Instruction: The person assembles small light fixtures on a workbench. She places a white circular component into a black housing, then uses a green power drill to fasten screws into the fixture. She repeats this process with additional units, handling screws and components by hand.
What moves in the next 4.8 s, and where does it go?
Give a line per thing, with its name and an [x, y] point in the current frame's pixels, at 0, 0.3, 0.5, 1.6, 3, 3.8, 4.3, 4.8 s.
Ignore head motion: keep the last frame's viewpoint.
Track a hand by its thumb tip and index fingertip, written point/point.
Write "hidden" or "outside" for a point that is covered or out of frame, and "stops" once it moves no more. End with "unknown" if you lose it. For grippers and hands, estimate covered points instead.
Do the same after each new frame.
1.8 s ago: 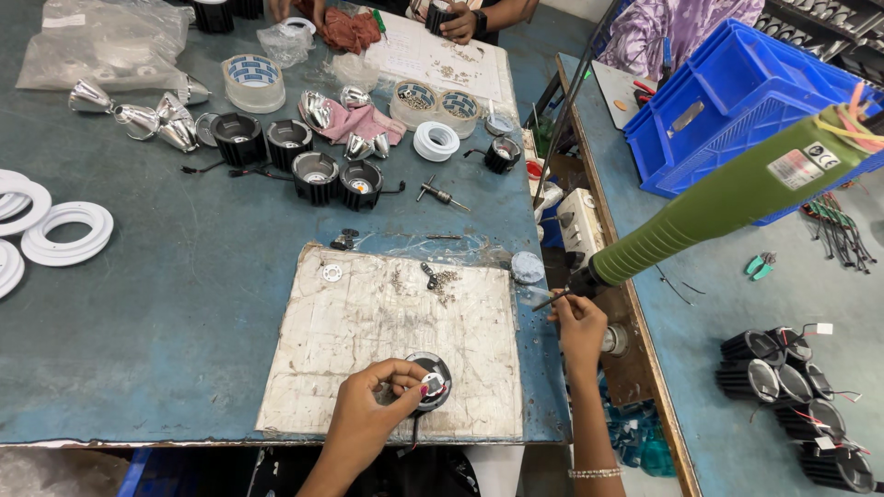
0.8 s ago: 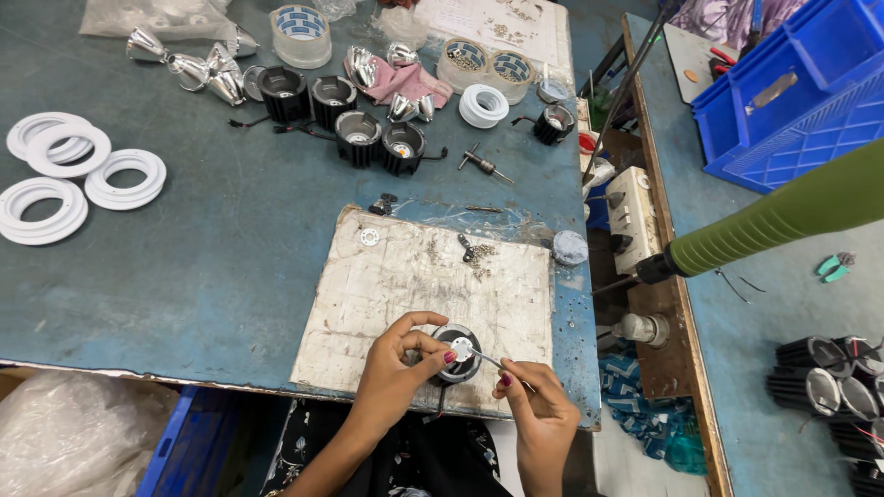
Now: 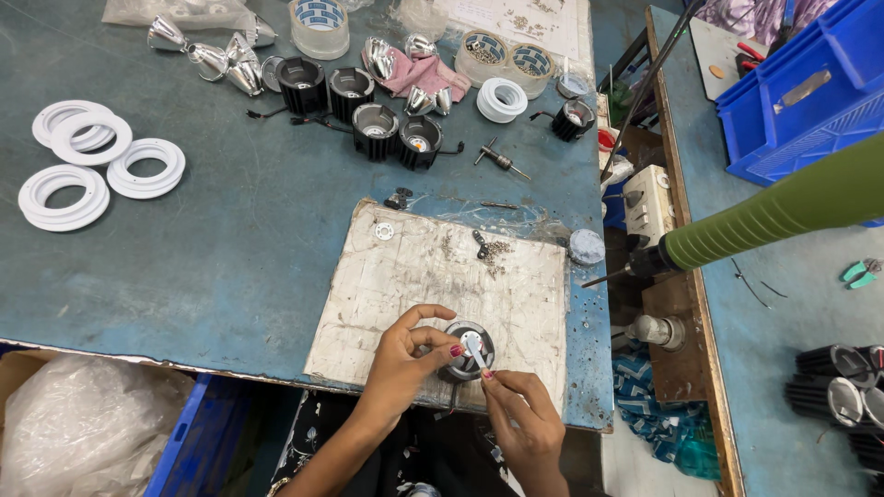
white circular LED disc: [471, 342] [470, 342] [471, 346] [470, 343] [474, 346] [478, 357] stops
thin paste applicator stick: [479, 359] [479, 361] [484, 361] [484, 357] [594, 259] hidden hidden hidden
left hand: [457, 352]/[454, 320] [456, 351]/[454, 318] [457, 350]/[449, 315] [454, 347]/[443, 314] [460, 350]/[449, 320] [460, 359]/[453, 321] [461, 367]/[459, 333] [464, 374]/[461, 354]
right hand: [486, 386]/[488, 374] [490, 391]/[489, 372] [500, 388]/[497, 370] [497, 391]/[494, 370] [602, 273]/[603, 261] [496, 359]/[482, 345] stops

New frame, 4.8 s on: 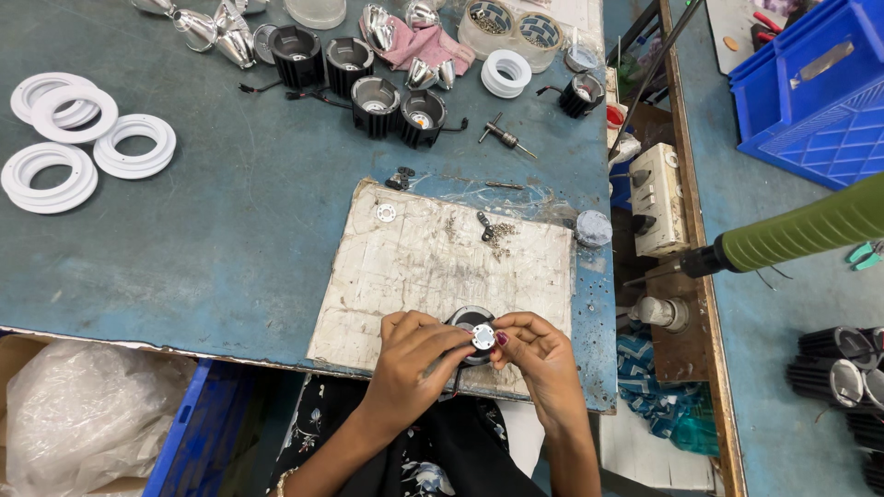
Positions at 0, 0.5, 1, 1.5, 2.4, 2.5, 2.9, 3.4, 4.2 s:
black round light housing: [471, 335] [471, 335] [471, 335] [471, 335] [484, 351] [486, 352] [482, 352] [473, 356] [467, 346]
white circular LED disc: [483, 335] [481, 339] [478, 334] [477, 332] [490, 348] [487, 353] [478, 351] [469, 357] hidden
left hand: [469, 357]/[467, 337] [468, 355]/[462, 345] [469, 346]/[461, 337] [470, 343]/[461, 338] [493, 382]/[456, 302] [492, 386]/[458, 312] [484, 383]/[455, 317] [487, 392]/[453, 330] [454, 384]/[487, 342]
right hand: [501, 336]/[493, 324] [499, 336]/[493, 323] [492, 339]/[488, 330] [491, 334]/[488, 329] [502, 352]/[505, 345] [503, 359]/[507, 350] [491, 351]/[496, 344] [479, 357]/[483, 352] [478, 352]/[477, 344]

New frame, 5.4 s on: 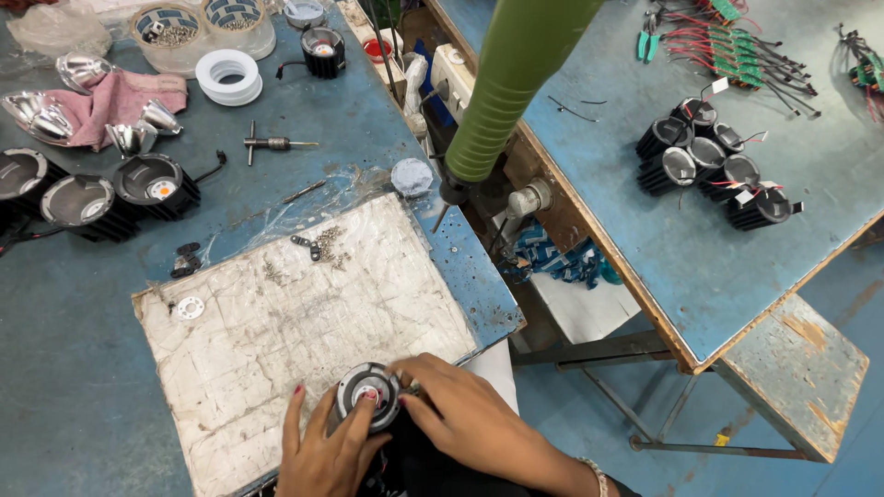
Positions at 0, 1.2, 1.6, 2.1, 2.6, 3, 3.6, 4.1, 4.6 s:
black round light housing: [369, 398] [389, 400] [378, 401] [379, 399] [382, 400] [382, 398] [383, 403] [388, 400] [393, 392]
white circular LED disc: [366, 396] [373, 399] [373, 393] [373, 392] [375, 394] [375, 393] [376, 399] [381, 396] [387, 393]
small metal screw: hidden hidden hidden hidden hidden hidden hidden [357, 243] [429, 256]
left hand: [386, 437]/[368, 395] [364, 447]/[376, 396] [368, 442]/[382, 394] [371, 434]/[389, 393] [367, 434]/[389, 395] [366, 433]/[384, 395] [382, 438]/[384, 402] [376, 433]/[390, 403] [400, 430]/[392, 391]
right hand: [403, 399]/[395, 368] [402, 424]/[391, 403] [427, 425]/[430, 417] [389, 426]/[365, 364] [393, 429]/[366, 369] [391, 433]/[366, 370] [379, 263]/[371, 252] [358, 250]/[354, 242] [438, 261]/[429, 250]

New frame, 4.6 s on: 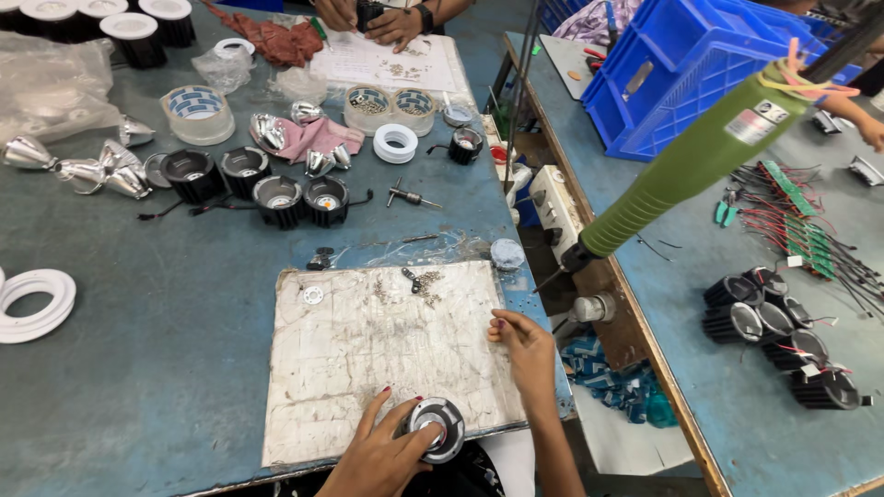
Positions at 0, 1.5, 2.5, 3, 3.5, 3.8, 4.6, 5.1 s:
black round light housing: [434, 429] [425, 427] [440, 428] [449, 421] stops
white circular LED disc: [430, 428] [422, 424] [435, 424] [440, 415] stops
green power drill: [688, 166] [706, 151] [645, 158] [659, 362] [643, 388] [633, 386] stops
small metal screw: [495, 318] [524, 303] hidden hidden hidden hidden hidden hidden
left hand: [430, 470]/[436, 427] [426, 468]/[434, 424] [434, 467]/[444, 426] [433, 455]/[447, 407] [440, 456]/[451, 411] [439, 454]/[450, 411] stops
right hand: [501, 323]/[495, 312] [522, 307]/[528, 302] [690, 188]/[635, 157] [746, 366]/[601, 355] [722, 424]/[591, 379] [705, 420]/[581, 376] [702, 412]/[580, 379] [714, 398]/[591, 376]

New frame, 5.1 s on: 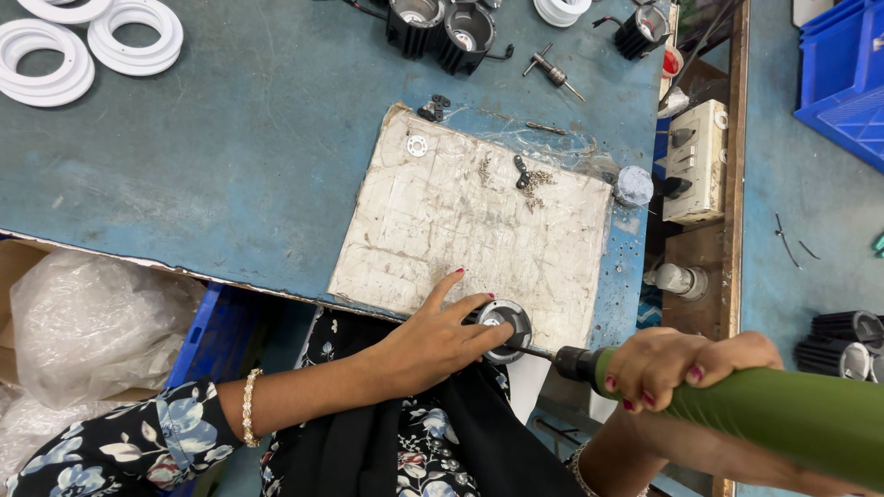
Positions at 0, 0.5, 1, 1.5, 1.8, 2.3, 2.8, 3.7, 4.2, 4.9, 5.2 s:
black round light housing: [501, 331] [502, 330] [502, 330] [501, 331] [501, 332] [501, 333] [494, 325] [501, 269] stops
white circular LED disc: [492, 323] [492, 322] [492, 322] [490, 323] [490, 323] [488, 325] [485, 318] [494, 271] stops
green power drill: [757, 405] [752, 386] [743, 373] [734, 371] [725, 365] [713, 365] [753, 375] [827, 387] [857, 405] [840, 398] [806, 388]
left hand: [479, 355]/[507, 327] [476, 352]/[506, 326] [477, 353]/[507, 327] [476, 355]/[504, 328] [474, 353]/[503, 327] [467, 348]/[502, 329] [468, 353]/[504, 319] [545, 202]/[543, 197] [546, 198]/[545, 196] [565, 184]/[560, 176] [513, 299]/[507, 288]
right hand: [860, 478]/[700, 374] [863, 467]/[691, 351] [842, 446]/[672, 343] [837, 459]/[658, 337] [742, 446]/[659, 324] [733, 445]/[648, 328] [856, 441]/[737, 349] outside/[746, 377] outside/[731, 364] outside/[710, 362] outside/[720, 380]

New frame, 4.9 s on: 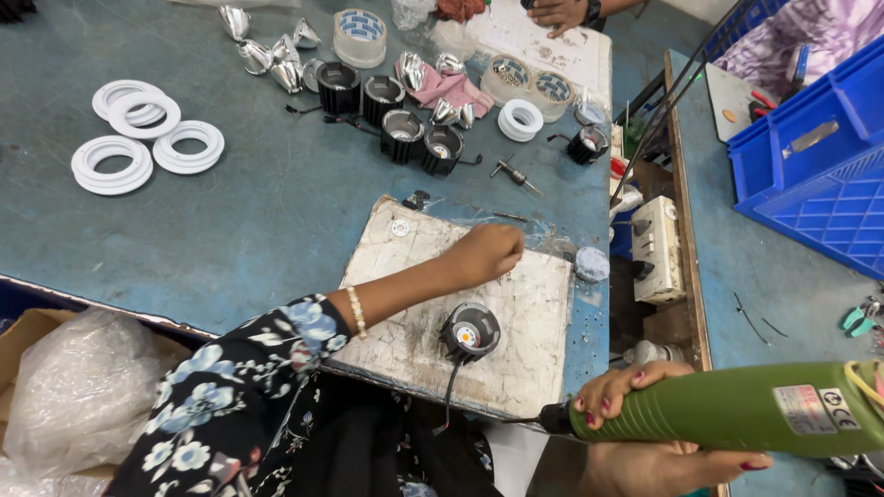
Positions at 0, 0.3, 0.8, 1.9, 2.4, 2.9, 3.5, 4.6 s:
black round light housing: [470, 333] [470, 333] [470, 333] [470, 333] [469, 334] [475, 384] [468, 384] [475, 380]
white circular LED disc: [466, 335] [466, 335] [466, 335] [466, 335] [464, 338] [468, 387] [462, 387] [468, 379]
green power drill: [725, 407] [713, 409] [691, 412] [682, 404] [712, 405] [720, 408] [687, 390] [689, 399]
small metal screw: hidden [475, 347] [458, 404] [457, 402] [489, 398] [491, 390] [476, 373] [480, 375]
left hand: [519, 258]/[515, 252] [472, 349]/[467, 341] [452, 414]/[455, 372] [459, 415]/[452, 358] [477, 385]/[446, 314] [458, 415]/[464, 362] [460, 413]/[462, 366] [458, 413]/[482, 352]
right hand: [764, 463]/[636, 393] [799, 457]/[645, 408] [795, 479]/[681, 392] [797, 483]/[652, 393] [830, 477]/[699, 392] [839, 483]/[717, 386] [800, 476]/[646, 373] [789, 493]/[643, 388]

